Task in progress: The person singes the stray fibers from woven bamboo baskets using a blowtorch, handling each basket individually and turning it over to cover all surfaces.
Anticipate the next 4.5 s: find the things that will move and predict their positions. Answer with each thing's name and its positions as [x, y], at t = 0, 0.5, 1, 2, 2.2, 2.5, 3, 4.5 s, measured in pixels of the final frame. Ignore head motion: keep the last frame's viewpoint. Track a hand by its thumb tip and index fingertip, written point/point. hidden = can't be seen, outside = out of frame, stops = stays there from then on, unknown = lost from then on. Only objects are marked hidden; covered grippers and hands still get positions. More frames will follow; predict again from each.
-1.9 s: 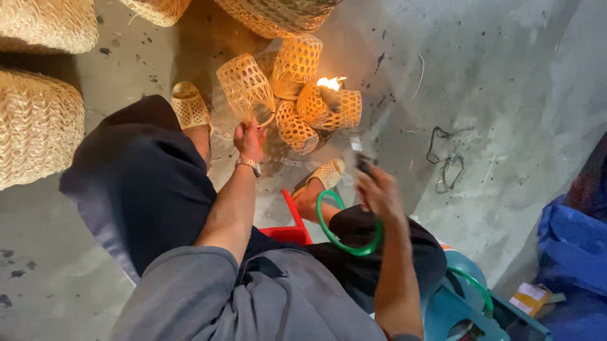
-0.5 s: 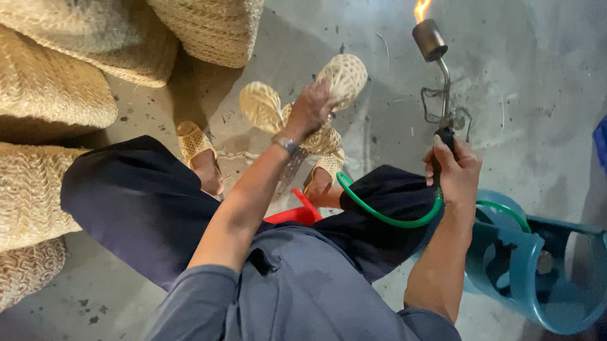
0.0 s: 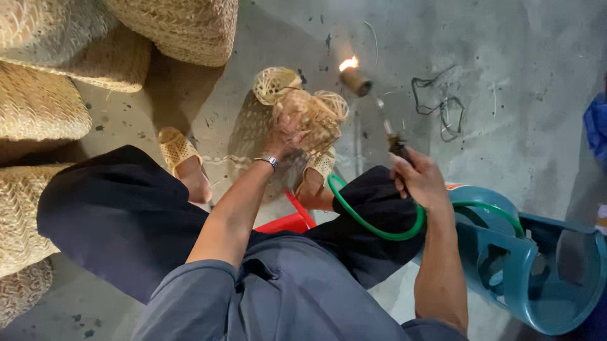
bunch of small woven bamboo baskets: [302, 110] [313, 114] [312, 106] [310, 95] [301, 97] [281, 107] [281, 114] [272, 106]
gas blowtorch with green hose: [382, 114] [371, 116] [433, 87] [474, 72] [470, 68] [459, 71] [456, 70] [456, 76]
left hand: [305, 133]/[297, 111] [307, 159]/[298, 148] [292, 145]/[285, 135] [321, 110]/[312, 82] [300, 111]/[299, 93] [275, 117]/[275, 108] [271, 128]/[270, 112] [243, 128]/[237, 129]
right hand: [394, 157]/[391, 164] [378, 142]/[384, 158] [424, 118]/[421, 131] [452, 99]/[448, 106] [449, 98]/[446, 103] [442, 98]/[440, 100] stops

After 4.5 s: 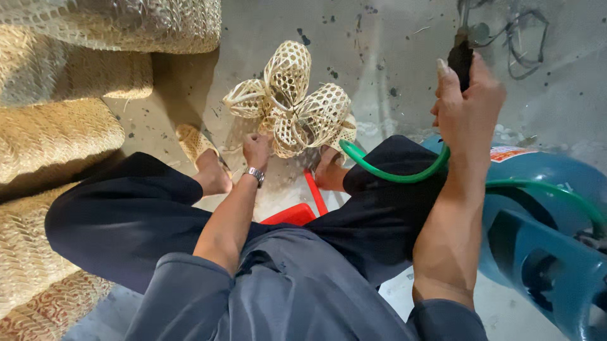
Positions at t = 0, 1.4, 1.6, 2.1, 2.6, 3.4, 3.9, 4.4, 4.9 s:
bunch of small woven bamboo baskets: [287, 100] [286, 90] [285, 88] [286, 88] [281, 92] [258, 109] [225, 112] [208, 120] [154, 138]
gas blowtorch with green hose: [463, 25] [442, 35] [439, 33] [441, 34] [441, 27] [443, 24] [380, 68] [384, 148] [390, 136]
left hand: [262, 129]/[258, 131] [264, 105]/[261, 101] [285, 104]/[252, 90] [295, 108]/[287, 108] [259, 101]/[248, 80] [243, 98]/[243, 96] [195, 103]/[192, 98] [147, 105]/[148, 102] [137, 88]/[153, 89]
right hand: [443, 66]/[446, 64] [426, 62]/[430, 71] [420, 57]/[424, 62] [423, 61]/[428, 60] [423, 61]/[428, 61] [428, 64]/[437, 62] [422, 131]/[430, 144] [455, 207]/[448, 203] [456, 213]/[460, 222]

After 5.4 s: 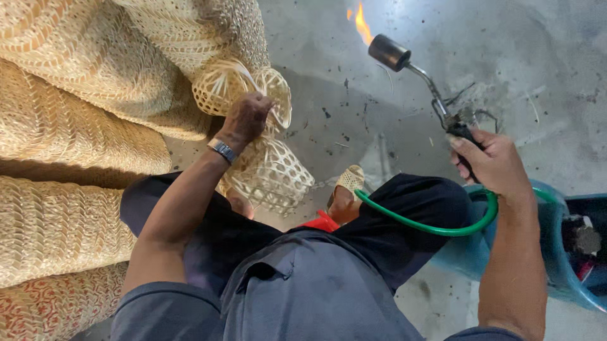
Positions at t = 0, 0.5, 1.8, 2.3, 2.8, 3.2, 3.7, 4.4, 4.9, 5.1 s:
bunch of small woven bamboo baskets: [254, 134] [282, 180] [274, 178] [294, 81] [294, 89] [294, 112] [267, 103] outside outside outside
gas blowtorch with green hose: [432, 89] [466, 97] [467, 98] [410, 122] [442, 114] [454, 112] [424, 110] [423, 97] [424, 106] [389, 129]
left hand: [270, 104]/[268, 108] [282, 152]/[274, 155] [273, 167]/[263, 173] [272, 91]/[274, 93] [270, 90]/[273, 92] [266, 102]/[275, 98] [255, 99]/[264, 88] outside outside outside
right hand: [453, 140]/[453, 152] [471, 140]/[468, 153] [467, 148]/[463, 160] [453, 166]/[451, 176] [494, 157]/[492, 167] [508, 151]/[507, 158] [468, 144]/[475, 152] [449, 138]/[446, 152] [442, 155]/[436, 166] [423, 167]/[415, 170]

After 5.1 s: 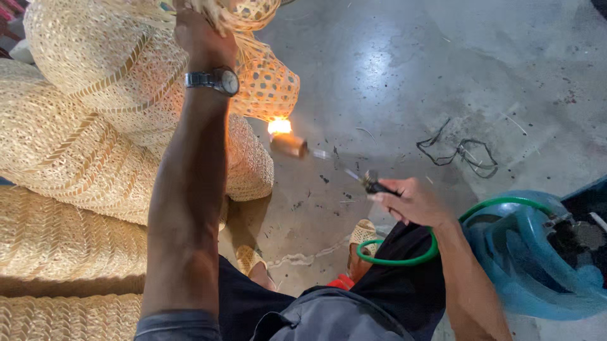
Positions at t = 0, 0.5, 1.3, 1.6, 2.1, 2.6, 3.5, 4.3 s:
bunch of small woven bamboo baskets: [251, 57] [208, 81] [290, 192] [291, 222] [293, 226] [275, 188] [274, 198] [225, 176]
gas blowtorch with green hose: [343, 169] [364, 143] [390, 112] [375, 118] [356, 116] [369, 118] [368, 146] [358, 149]
left hand: [219, 9]/outside [185, 21]/[206, 22] [286, 208]/[286, 198] [289, 241]/[281, 214] [292, 234]/[288, 227] [272, 203]/[274, 199] [244, 206]/[247, 198] [224, 205]/[224, 185]
right hand: [382, 193]/[379, 197] [395, 170]/[391, 179] [394, 139]/[395, 149] [382, 143]/[384, 150] [366, 145]/[366, 147] [377, 146]/[378, 155] [411, 159]/[430, 175] [407, 162]/[410, 170]

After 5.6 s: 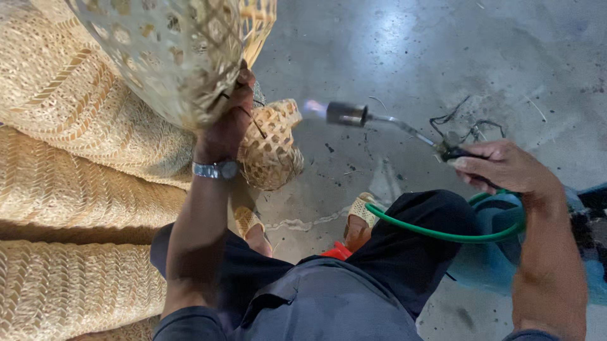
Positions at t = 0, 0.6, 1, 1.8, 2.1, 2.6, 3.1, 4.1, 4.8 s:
bunch of small woven bamboo baskets: [213, 76] [281, 86] [321, 134] [263, 159] [268, 171] [262, 155] [267, 155] [236, 108] [235, 116]
gas blowtorch with green hose: [410, 131] [388, 151] [490, 63] [383, 99] [377, 83] [373, 92] [396, 95] [376, 93] [378, 107]
left hand: [217, 77]/[226, 61] [239, 51]/[255, 32] [310, 137]/[314, 136] [259, 180]/[254, 180] [254, 190]/[256, 178] [247, 176]/[255, 171] [241, 172]/[248, 159] [233, 139]/[235, 127] [235, 142]/[228, 133]
right hand: [458, 164]/[459, 175] [425, 164]/[437, 181] [503, 112]/[499, 124] [420, 116]/[429, 128] [425, 107]/[432, 118] [424, 114]/[430, 115] [445, 119]/[453, 127] [422, 122]/[424, 131] [425, 131]/[425, 136]

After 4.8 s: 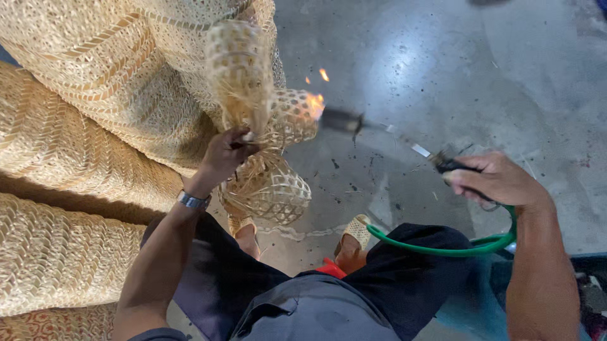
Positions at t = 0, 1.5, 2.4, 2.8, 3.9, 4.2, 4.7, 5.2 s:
bunch of small woven bamboo baskets: [263, 123] [244, 119] [153, 112] [24, 139] outside outside outside outside
gas blowtorch with green hose: [406, 141] [413, 125] [338, 147] [310, 115] [175, 113] [159, 124] [186, 165] [179, 143]
left hand: [258, 148]/[251, 137] [243, 149]/[243, 145] [111, 126]/[119, 116] [53, 139]/[42, 136] outside outside outside outside
right hand: [450, 174]/[447, 178] [452, 155]/[457, 165] [382, 162]/[375, 160] [365, 152]/[357, 149] [258, 122]/[254, 125] [226, 132]/[224, 130] [250, 162]/[252, 161] [248, 152]/[245, 150]

